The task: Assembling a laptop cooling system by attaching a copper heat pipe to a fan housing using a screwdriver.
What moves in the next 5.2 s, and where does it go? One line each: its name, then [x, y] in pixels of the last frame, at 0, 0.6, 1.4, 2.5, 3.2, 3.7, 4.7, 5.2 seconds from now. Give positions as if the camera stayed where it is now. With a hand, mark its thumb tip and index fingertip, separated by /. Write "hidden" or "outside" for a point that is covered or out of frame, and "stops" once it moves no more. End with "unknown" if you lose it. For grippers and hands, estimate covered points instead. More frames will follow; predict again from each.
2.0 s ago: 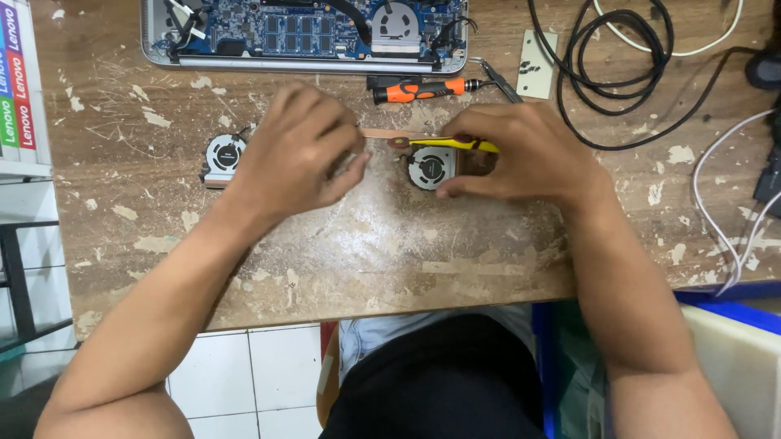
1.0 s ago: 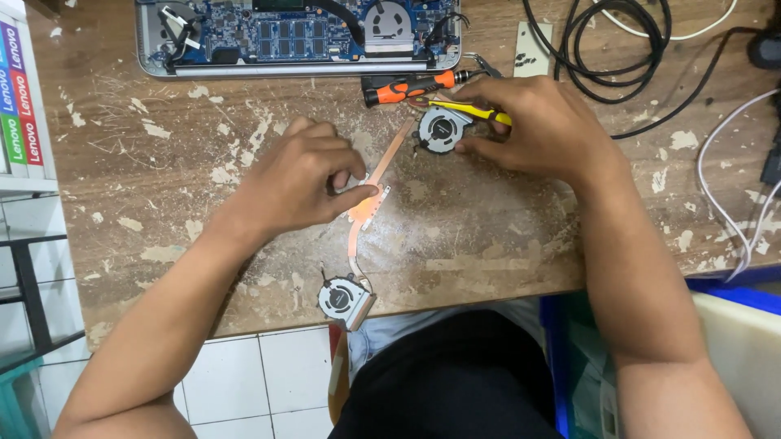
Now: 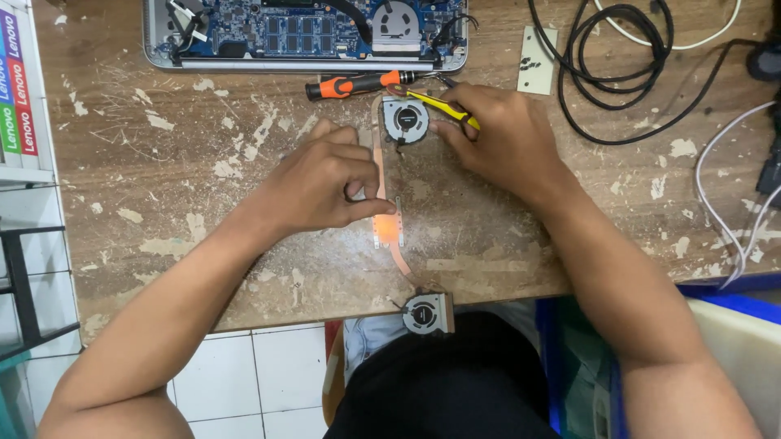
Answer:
small yellow brush: [439, 106] [433, 107] [442, 117] [445, 148] [447, 146] [444, 147] stops
left hand: [389, 221]/[368, 201] [396, 214]/[390, 146] [392, 175]/[393, 151] [369, 164]/[395, 152] stops
right hand: [436, 126]/[441, 109] [425, 132]/[441, 109] [441, 114]/[446, 121] [435, 148]/[472, 141] [434, 154]/[470, 150] [434, 150]/[464, 148] stops

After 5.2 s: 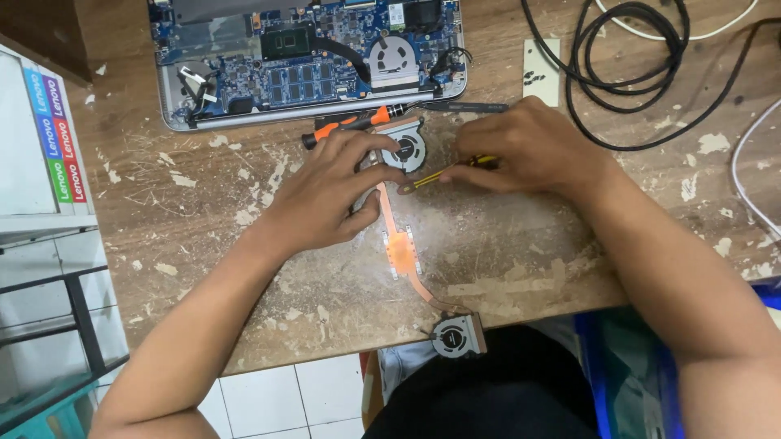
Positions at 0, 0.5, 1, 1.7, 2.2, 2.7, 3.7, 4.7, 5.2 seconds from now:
small yellow brush: [449, 172] [446, 174] [452, 178] [457, 174] [456, 146] [452, 150] [453, 151] [451, 166] [446, 172]
left hand: [374, 197]/[403, 180] [375, 197]/[400, 179] [379, 198]/[402, 180] [372, 193]/[393, 186] [382, 193]/[397, 189] [388, 192]/[393, 190] [385, 181]/[389, 182] [391, 198]/[397, 195] [391, 201]/[388, 198]
right hand: [443, 177]/[473, 166] [439, 180]/[471, 171] [444, 187]/[480, 176] [450, 173]/[475, 171] [454, 143]/[478, 144] [453, 147]/[473, 145] [452, 151]/[471, 148] [448, 169]/[473, 163] [441, 174]/[464, 174]

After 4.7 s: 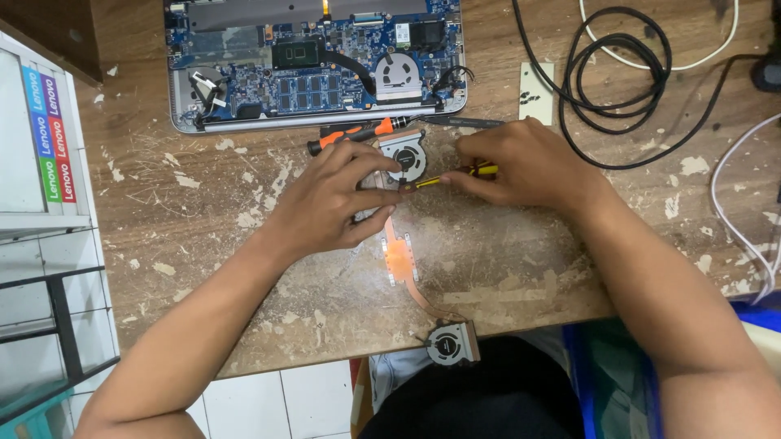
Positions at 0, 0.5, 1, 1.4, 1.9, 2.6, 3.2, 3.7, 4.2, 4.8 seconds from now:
small yellow brush: [450, 177] [446, 182] [447, 187] [466, 183] [456, 189] [454, 190] [452, 186] [453, 196] [449, 187] [456, 184]
right hand: [448, 180]/[472, 175] [441, 184]/[463, 185] [442, 189]/[466, 184] [461, 186]/[485, 181] [450, 190]/[477, 189] [447, 195]/[476, 190] [450, 189]/[475, 187] [447, 201]/[470, 198] [448, 187]/[472, 186] [449, 187]/[479, 186]

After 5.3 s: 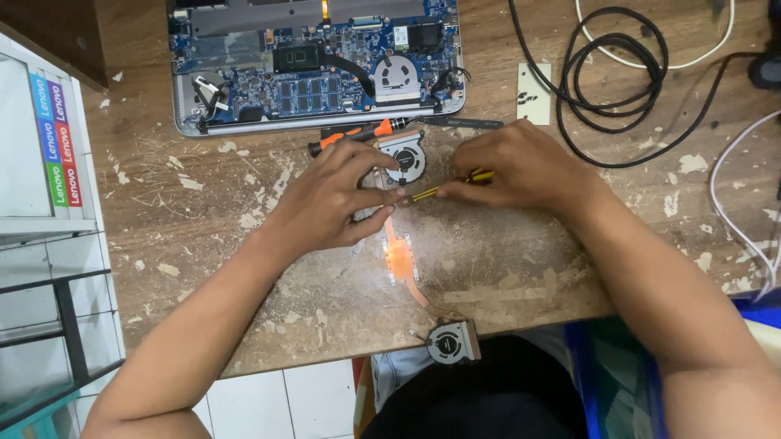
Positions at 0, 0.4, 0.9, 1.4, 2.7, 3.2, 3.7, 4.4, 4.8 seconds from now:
small yellow brush: [445, 189] [451, 194] [454, 168] [436, 159] [448, 153] [452, 152] [447, 155] [441, 159] [449, 140]
left hand: [391, 207]/[391, 204] [390, 207]/[390, 205] [391, 205]/[391, 200] [391, 204]/[381, 186] [396, 204]/[399, 188] [398, 204]/[392, 194] [397, 203]/[394, 190] [398, 200]/[396, 189] [398, 200]/[378, 187]
right hand: [442, 192]/[467, 190] [444, 198]/[472, 195] [454, 166]/[482, 167] [430, 167]/[459, 167] [449, 153]/[471, 154] [455, 159]/[480, 158] [448, 160]/[472, 159] [441, 162]/[453, 163] [446, 143]/[475, 148]

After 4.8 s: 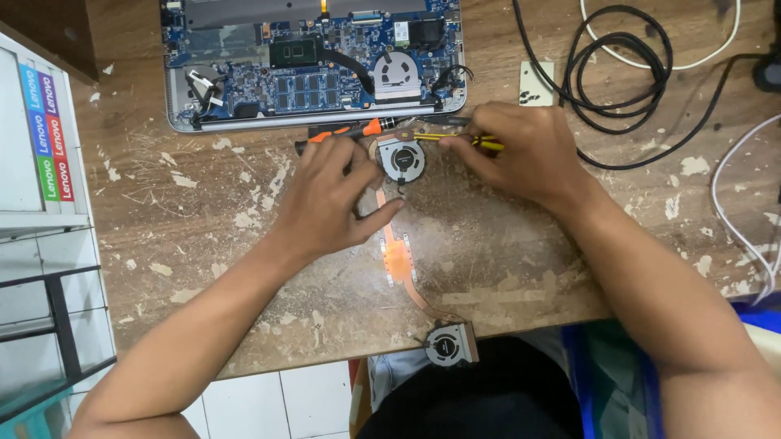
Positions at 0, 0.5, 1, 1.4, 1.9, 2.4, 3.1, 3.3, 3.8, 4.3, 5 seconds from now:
copper heat pipe with two fans: [398, 259] [387, 260] [338, 244] [312, 223] [306, 219] [306, 222] [306, 221] [305, 222] stops
small yellow brush: [449, 139] [451, 143] [452, 146] [452, 157] [445, 175] [440, 166] [446, 160] [445, 161] [445, 161] [457, 177] [451, 159]
left hand: [396, 200]/[377, 186] [380, 201]/[377, 175] [365, 187]/[378, 179] [367, 181]/[378, 169] [372, 179]/[384, 175] [370, 177]/[387, 175] [382, 199]/[385, 197] [383, 200]/[386, 197] [382, 198]/[387, 195] [386, 208]/[384, 199] [394, 218]/[386, 198]
right hand: [446, 142]/[476, 147] [449, 145]/[477, 147] [448, 149]/[475, 151] [454, 163]/[479, 159] [441, 180]/[463, 176] [439, 171]/[460, 171] [448, 164]/[464, 167] [448, 167]/[465, 167] [447, 167]/[467, 168] [466, 182]/[486, 182] [451, 161]/[474, 164]

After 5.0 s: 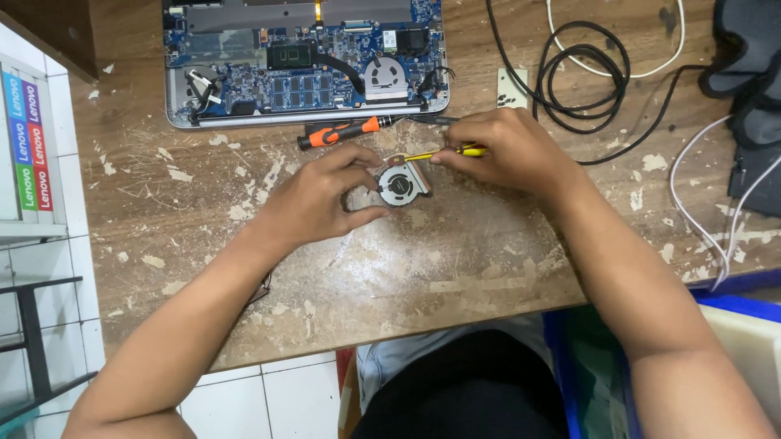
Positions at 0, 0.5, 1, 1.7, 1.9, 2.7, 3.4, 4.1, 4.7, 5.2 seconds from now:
copper heat pipe with two fans: [297, 217] [301, 212] [299, 183] [308, 174] stops
small yellow brush: [438, 155] [445, 170] [446, 166] [446, 159] [445, 152] [431, 177] [433, 175] [435, 179] [442, 166] [442, 167]
left hand: [385, 210]/[378, 191] [347, 199]/[366, 180] [348, 176]/[367, 168] [400, 208]/[401, 150] [398, 204]/[398, 150] [396, 201]/[392, 161] stops
right hand: [438, 157]/[459, 160] [452, 175]/[479, 172] [450, 171]/[477, 166] [445, 164]/[456, 161] [447, 150]/[455, 154] [427, 178]/[441, 180] [425, 177]/[441, 177] [431, 184]/[443, 183] [438, 172]/[452, 174] [441, 172]/[451, 173]

